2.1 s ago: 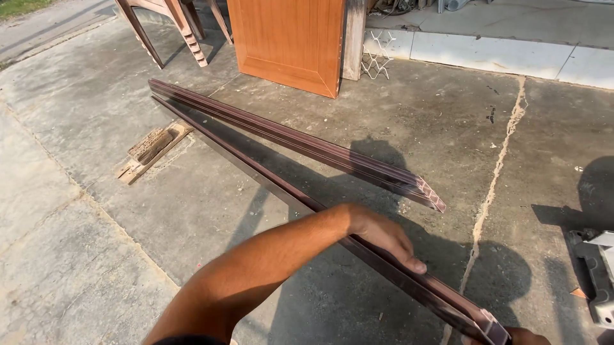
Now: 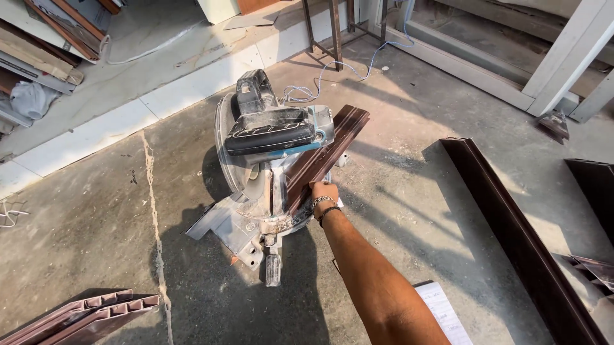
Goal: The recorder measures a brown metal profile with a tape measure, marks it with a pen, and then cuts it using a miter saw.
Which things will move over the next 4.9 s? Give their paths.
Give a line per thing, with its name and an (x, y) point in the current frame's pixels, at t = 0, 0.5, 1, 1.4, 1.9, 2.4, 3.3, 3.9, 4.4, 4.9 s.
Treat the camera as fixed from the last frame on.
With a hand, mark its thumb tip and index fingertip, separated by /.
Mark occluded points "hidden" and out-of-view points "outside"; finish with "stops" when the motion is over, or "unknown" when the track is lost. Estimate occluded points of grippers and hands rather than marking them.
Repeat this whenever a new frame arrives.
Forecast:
short brown profile offcut: (324, 153) (523, 111) hidden hidden hidden hidden hidden hidden hidden hidden
medium brown mitered profile: (518, 240) (518, 240) (530, 272) (145, 207) (182, 326) (135, 343) (143, 344) outside (110, 344) outside
blue utility knife: hidden hidden hidden hidden hidden outside outside (273, 286) stops
right hand: (307, 181)/(311, 185) (512, 175)/(535, 142) (527, 301)/(576, 281) (465, 247)/(442, 229) (197, 331)/(242, 295) (327, 270)/(333, 242) outside (280, 287)/(284, 277) (275, 290)/(278, 273) (278, 290)/(282, 276)

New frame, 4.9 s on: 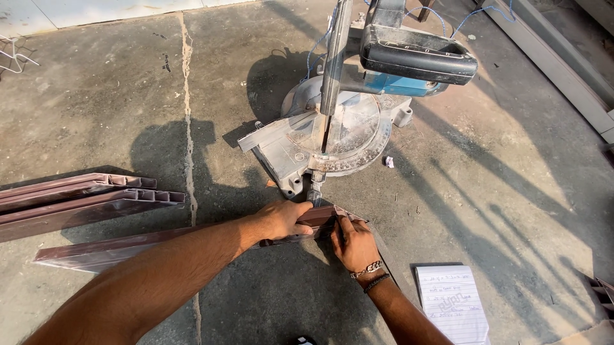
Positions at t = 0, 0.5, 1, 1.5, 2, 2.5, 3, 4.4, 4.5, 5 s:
medium brown mitered profile: (201, 238) (204, 242) (228, 265) (236, 212) (231, 190) (223, 189) (222, 186) (223, 182) stops
blue utility knife: (339, 228) (348, 239) (361, 262) (375, 288) stops
miter saw: (350, 101) (350, 101) (350, 101) (350, 101) (350, 101) (308, 63) (317, 72) (315, 81) stops
left hand: (311, 234)/(308, 210) (313, 233)/(307, 211) (275, 239)/(256, 238) (253, 189)/(227, 193) (288, 169)/(285, 143) (290, 166)/(288, 142) (284, 166)/(277, 159) (288, 162)/(281, 156) stops
right hand: (334, 232)/(340, 221) (351, 272)/(357, 264) (337, 244)/(341, 213) (363, 166)/(370, 141) (357, 136)/(365, 120) (350, 70)/(375, 18) (353, 71)/(371, 45) (354, 87)/(372, 54) stops

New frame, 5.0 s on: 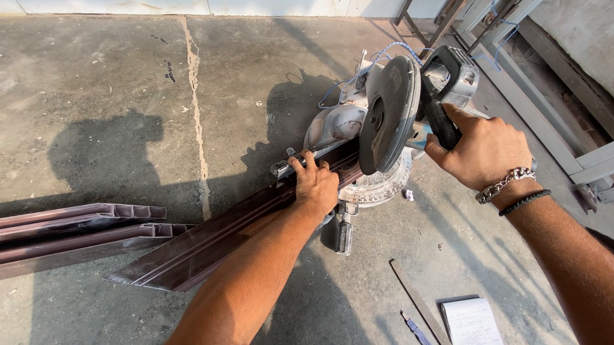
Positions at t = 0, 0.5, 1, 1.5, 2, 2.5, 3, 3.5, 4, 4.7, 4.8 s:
medium brown mitered profile: (254, 216) (253, 215) (252, 216) (251, 215) (248, 216) (232, 235) (228, 304) (235, 299) (233, 301) (227, 299) (218, 300)
flat metal file: (418, 302) (418, 302) (418, 302) (418, 302) (418, 302) (412, 304) (467, 278) (449, 324) (451, 326) (429, 339) (411, 338)
miter saw: (390, 130) (385, 131) (382, 133) (382, 138) (384, 144) (394, 142) stops
left hand: (326, 196)/(318, 190) (326, 196)/(319, 187) (326, 193)/(319, 187) (326, 191)/(319, 186) (322, 193)/(315, 186) (276, 232)/(260, 200) (268, 314)/(268, 299) (282, 303)/(279, 287) (284, 303)/(279, 290) (277, 306)/(273, 290) (268, 309)/(265, 293)
right hand: (431, 143)/(447, 111) (428, 148)/(441, 114) (418, 159)/(439, 124) (410, 170)/(433, 133) (401, 175)/(427, 141) (400, 290)/(416, 288) (473, 243)/(476, 247) (399, 284)/(389, 271) (399, 283)/(387, 270) (380, 289)/(375, 280) (378, 271)/(378, 270)

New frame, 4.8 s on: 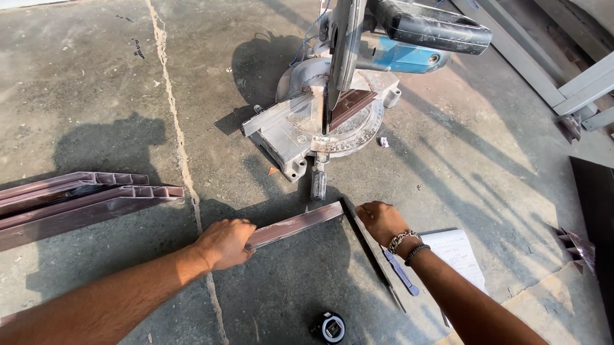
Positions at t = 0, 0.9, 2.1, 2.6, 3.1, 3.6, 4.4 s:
medium brown mitered profile: (206, 252) (189, 249) (190, 259) (220, 264) (208, 264) (204, 263) (162, 255)
flat metal file: (370, 253) (351, 275) stops
round black tape measure: (330, 328) (332, 328) (390, 221) (347, 210) (333, 211) (327, 212) (357, 213)
left hand: (252, 254)/(249, 242) (254, 255)/(245, 227) (119, 251)/(124, 242) (227, 277)/(236, 232) (228, 257)/(224, 245) (216, 255)/(212, 247) (176, 258)/(185, 240)
right hand: (357, 215)/(358, 215) outside/(323, 312) (371, 224)/(379, 227) (334, 215)/(342, 214) (320, 217)/(326, 217) (318, 224)/(317, 222) (333, 223)/(350, 223)

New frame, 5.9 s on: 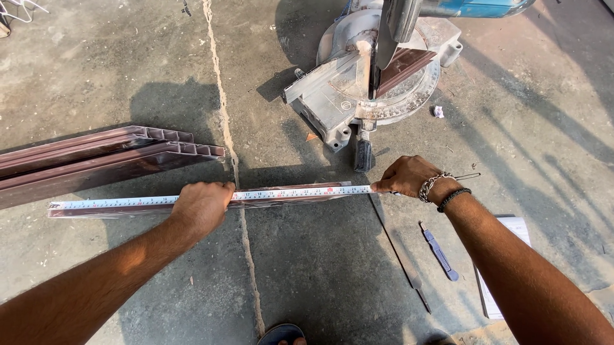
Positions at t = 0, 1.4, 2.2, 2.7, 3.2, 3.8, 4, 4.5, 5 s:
medium brown mitered profile: (201, 201) (181, 193) (171, 172) hidden hidden hidden (214, 175) stops
medium brown mitered profile: hidden hidden outside outside outside (370, 146) (339, 206) (262, 221) (243, 207)
triangular brown profile offcut: (401, 68) (401, 68) (422, 62) (559, 136) stops
round black tape measure: (396, 184) (369, 222) (390, 242) stops
left hand: (215, 208)/(226, 191) (203, 195)/(211, 188) (206, 184)/(191, 156) unknown
right hand: (371, 190)/(388, 187) (344, 238)/(365, 216) (397, 79)/(399, 91) outside outside (485, 177)/(448, 174) (357, 222)/(351, 196) (458, 172)/(463, 163) (420, 201)/(432, 172)

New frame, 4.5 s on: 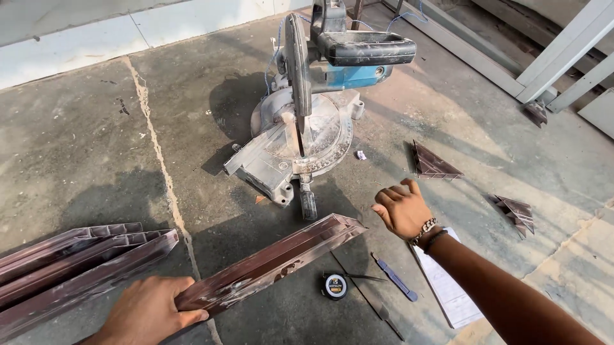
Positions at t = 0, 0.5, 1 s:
medium brown mitered profile: (197, 299) (177, 290) (159, 301)
left hand: (207, 318)/(191, 305) (203, 301)/(191, 282) (180, 310)/(171, 294)
right hand: (364, 208)/(370, 199) (347, 239)/(353, 211) (369, 267)/(383, 260)

